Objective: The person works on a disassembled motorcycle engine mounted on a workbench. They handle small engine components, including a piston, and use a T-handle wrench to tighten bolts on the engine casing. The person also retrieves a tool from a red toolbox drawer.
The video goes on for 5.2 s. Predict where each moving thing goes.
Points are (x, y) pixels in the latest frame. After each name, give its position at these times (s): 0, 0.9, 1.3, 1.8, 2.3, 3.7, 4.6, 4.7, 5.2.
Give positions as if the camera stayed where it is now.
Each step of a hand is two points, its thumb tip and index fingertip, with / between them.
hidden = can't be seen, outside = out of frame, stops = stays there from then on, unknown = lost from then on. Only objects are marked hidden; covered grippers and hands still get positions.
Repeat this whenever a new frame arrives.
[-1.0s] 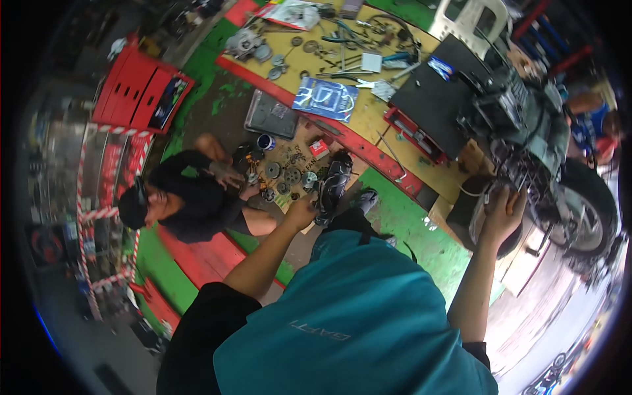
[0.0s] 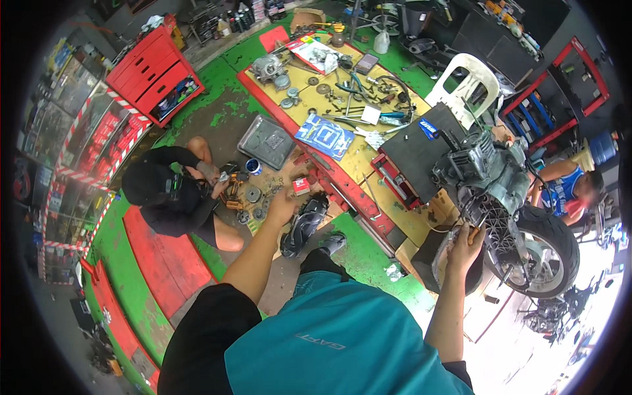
orange-handled screwdriver: (475, 233) (473, 217) (475, 213) (471, 222) (476, 216) (475, 219) (472, 220) (472, 220) (465, 217)
left hand: (299, 201)/(296, 191) (506, 192)/(518, 187) (515, 201)/(524, 195) (515, 202)/(524, 195) (515, 203)/(524, 195) (517, 198)/(527, 192) (515, 199)/(528, 192) (515, 199)/(528, 193) (508, 189)/(517, 176)
right hand: (467, 225)/(480, 220) (463, 220)/(475, 219) (462, 213)/(474, 214) (460, 225)/(476, 222) (460, 227)/(476, 219) (463, 223)/(472, 227) (464, 224)/(472, 229) (463, 223)/(473, 226) (451, 232)/(457, 227)

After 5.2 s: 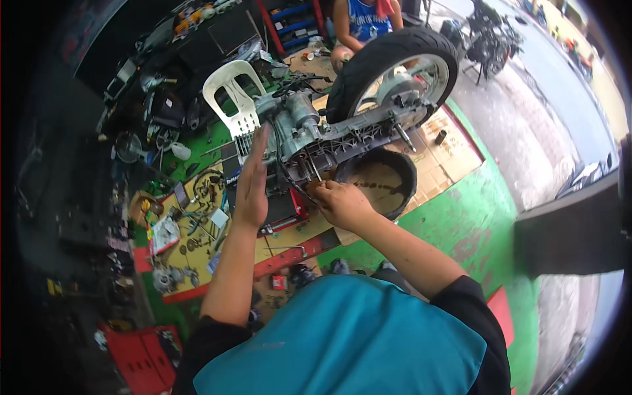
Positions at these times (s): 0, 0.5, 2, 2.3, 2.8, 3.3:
orange-handled screwdriver: (317, 181) (319, 203) hidden hidden outside outside
left hand: (268, 162)/(272, 129) (317, 333)/(313, 327) outside outside outside outside
right hand: (326, 202)/(324, 193) (325, 202)/(327, 193) (378, 304)/(378, 298) (319, 335)/(321, 326) outside outside

